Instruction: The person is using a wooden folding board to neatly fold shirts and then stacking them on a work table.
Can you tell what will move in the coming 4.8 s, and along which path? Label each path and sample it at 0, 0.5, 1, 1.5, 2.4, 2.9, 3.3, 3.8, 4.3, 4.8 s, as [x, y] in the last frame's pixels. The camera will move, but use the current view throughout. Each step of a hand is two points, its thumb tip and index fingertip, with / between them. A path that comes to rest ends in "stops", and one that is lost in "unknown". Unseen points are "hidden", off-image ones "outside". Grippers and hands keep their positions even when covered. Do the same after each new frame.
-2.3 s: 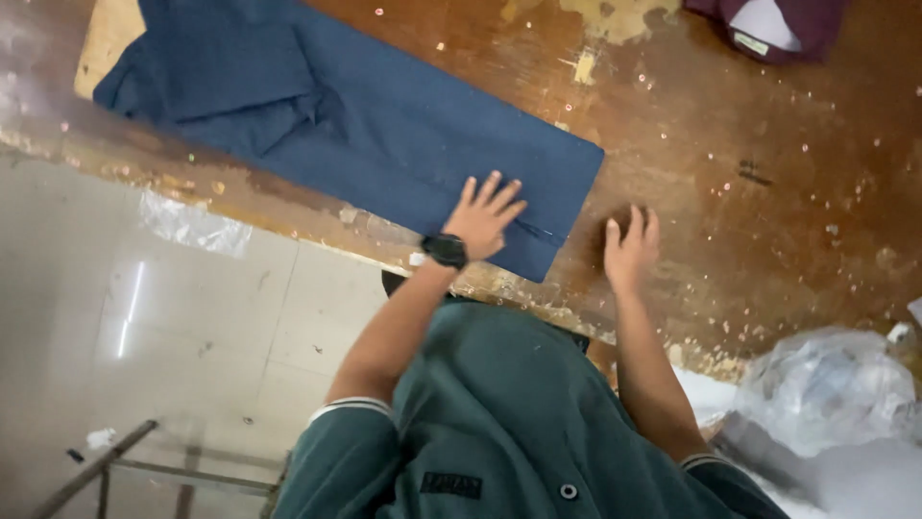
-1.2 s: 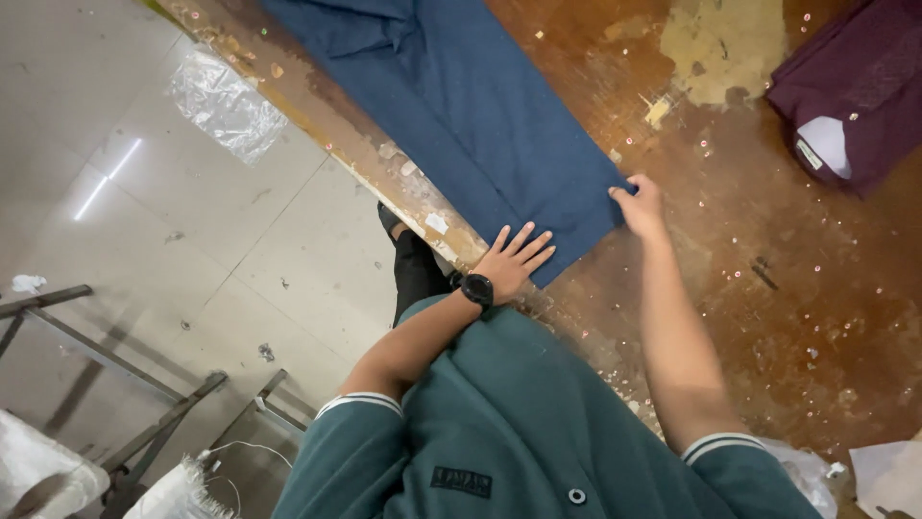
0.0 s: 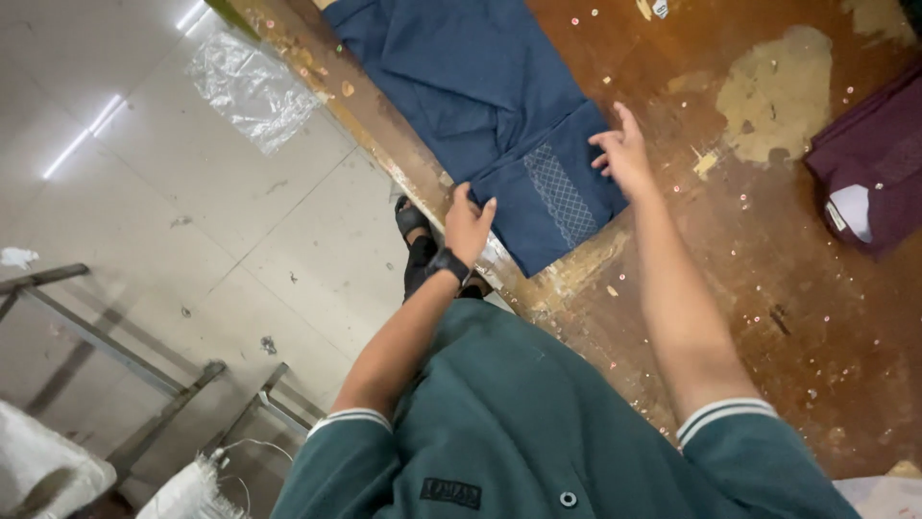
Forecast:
navy shirt with patterned placket: [483, 115] [501, 118] [503, 117] [501, 125] [519, 151] [538, 165] [526, 157] [525, 160] [517, 148] [502, 128]
left hand: [490, 200]/[469, 187] [571, 225]/[586, 196] [567, 225]/[582, 193] [534, 184]/[530, 149] [627, 231]/[668, 231] [612, 245]/[638, 237] [554, 306]/[544, 299] [567, 292]/[576, 274] [563, 283]/[569, 257] [560, 264]/[561, 245]
right hand: [603, 140]/[616, 111] [639, 204]/[653, 192] [617, 227]/[619, 214] [588, 265]/[579, 236] [608, 296]/[608, 269] [612, 288]/[610, 262] [607, 280]/[602, 251] [609, 277]/[603, 250] [650, 252]/[662, 231] [599, 236]/[592, 233]

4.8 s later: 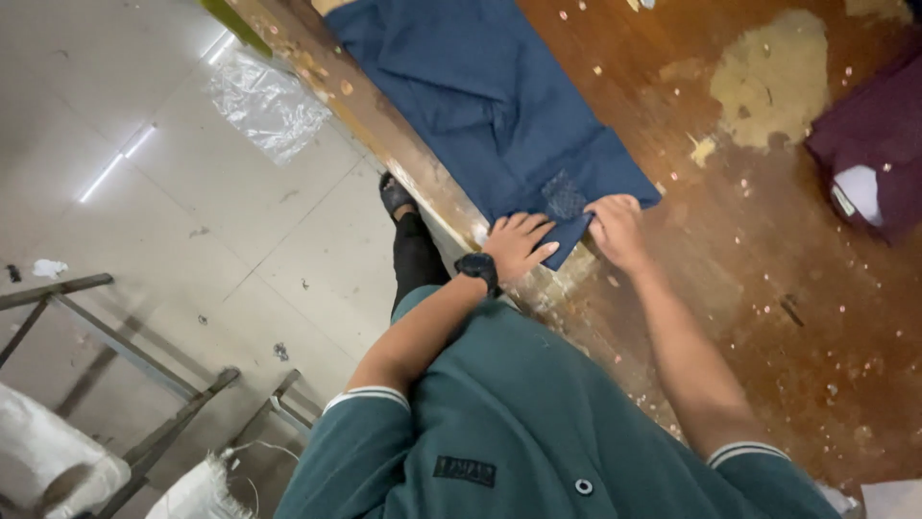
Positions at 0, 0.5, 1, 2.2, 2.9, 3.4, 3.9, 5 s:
navy shirt with patterned placket: [490, 112] [403, 2] outside outside outside outside outside [522, 36]
wooden folding board: [329, 6] [329, 6] outside [441, 103] [442, 111] [465, 100] [550, 241] [620, 163]
left hand: [550, 244]/[552, 227] [364, 25]/[379, 34] [326, 7]/[316, 21] [361, 89]/[351, 85] [364, 95]/[352, 87] outside outside [448, 63]/[440, 56]
right hand: [591, 217]/[584, 214] outside outside [498, 37]/[507, 30] [508, 43]/[517, 32] [446, 97]/[442, 103] [529, 292]/[534, 299] [565, 88]/[574, 88]

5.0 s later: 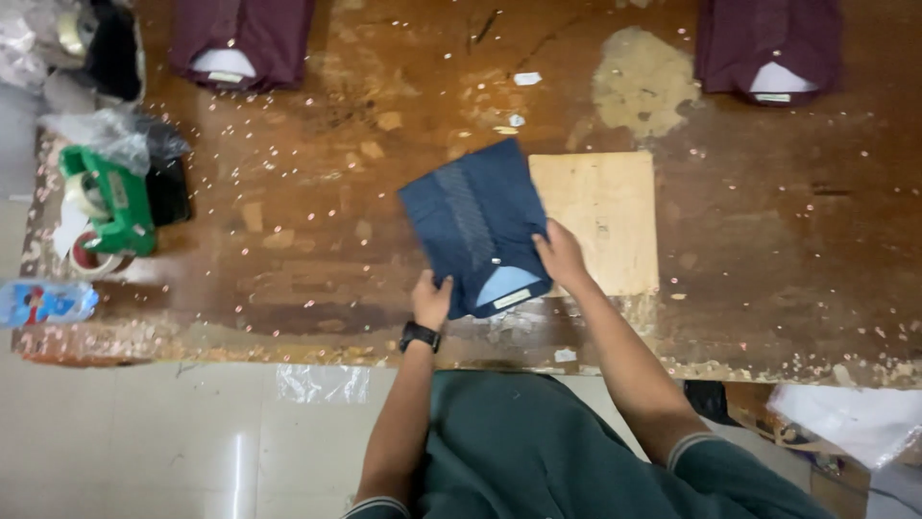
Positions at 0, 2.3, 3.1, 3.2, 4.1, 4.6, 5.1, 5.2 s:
left hand: [447, 279]/[437, 277] [517, 280]/[519, 246] [422, 467]/[409, 448] [431, 501]/[412, 486] outside outside outside outside
right hand: [536, 237]/[540, 230] [530, 273]/[521, 258] [423, 453]/[402, 444] [422, 496]/[403, 489] outside outside outside outside

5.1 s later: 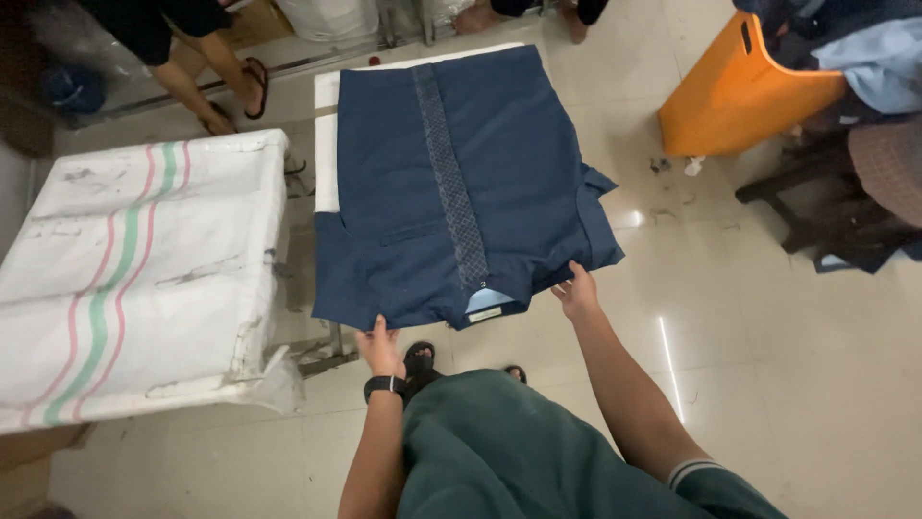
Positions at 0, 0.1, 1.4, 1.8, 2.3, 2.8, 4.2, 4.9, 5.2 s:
navy shirt with patterned placket: [454, 185] [451, 177] [558, 251] [577, 417] outside outside outside outside outside
left hand: [378, 307]/[362, 312] [372, 307]/[333, 319] [537, 173]/[546, 173] [625, 323]/[642, 339] outside outside outside outside outside
right hand: [570, 257]/[575, 263] [574, 253]/[580, 257] [679, 430]/[696, 428] outside outside outside outside outside outside

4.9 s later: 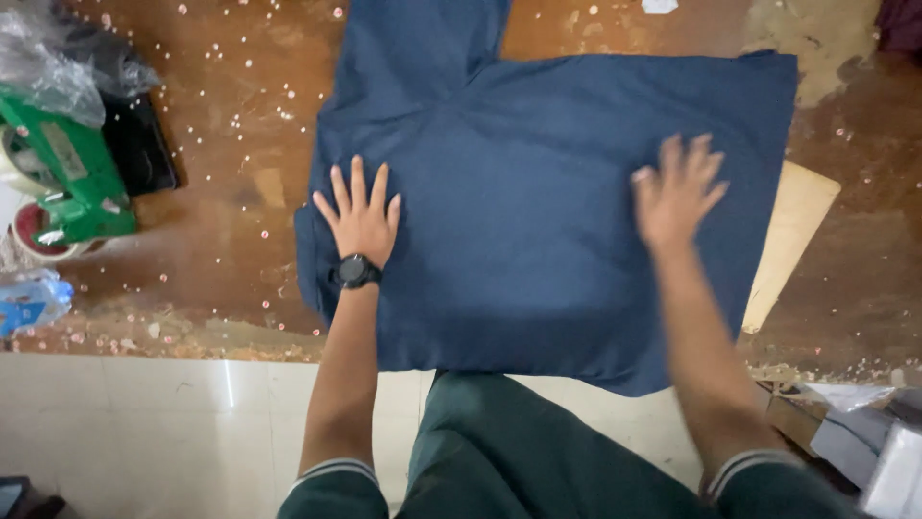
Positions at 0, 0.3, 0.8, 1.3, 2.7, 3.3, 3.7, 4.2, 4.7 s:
navy shirt with patterned placket: [533, 209] [518, 212] [529, 217] [553, 255] [528, 265] [528, 262] [540, 278] [531, 265] [833, 368]
left hand: [394, 193]/[382, 163] [380, 193]/[367, 162] [466, 234]/[463, 209] [519, 286]/[510, 267] [666, 301]/[666, 293] [682, 317]/[679, 310] [684, 321]/[681, 314] [670, 291]/[665, 284] [783, 309]/[798, 277]
right hand: [639, 177]/[668, 145] [535, 282]/[540, 251] [719, 285]/[739, 288] [600, 358]/[589, 337] [691, 321]/[692, 319] [675, 324]/[672, 319] [689, 345]/[683, 337] [693, 312]/[689, 308] unknown

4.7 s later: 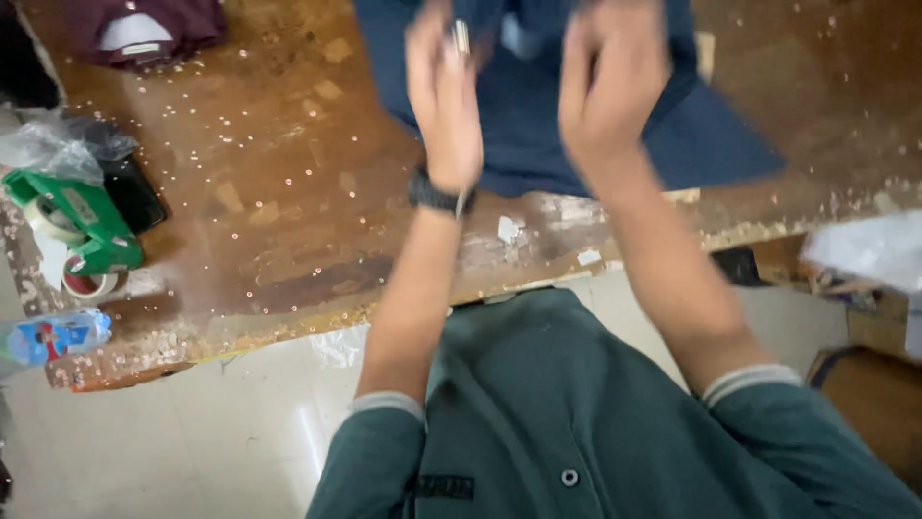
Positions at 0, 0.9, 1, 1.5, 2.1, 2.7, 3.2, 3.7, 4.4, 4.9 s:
navy shirt with patterned placket: [540, 94] [538, 123] [537, 123] [534, 126] [533, 122] [532, 124] [535, 123] [535, 122] [533, 119] [538, 115]
left hand: [455, 51]/[449, 22] [509, 219]/[507, 227] [512, 222]/[510, 231] [506, 222]/[508, 236] [501, 219]/[500, 224] [502, 214]/[502, 227] [499, 206]/[499, 237] [501, 211]/[503, 230] [502, 207]/[505, 205] [528, 204]/[531, 200]

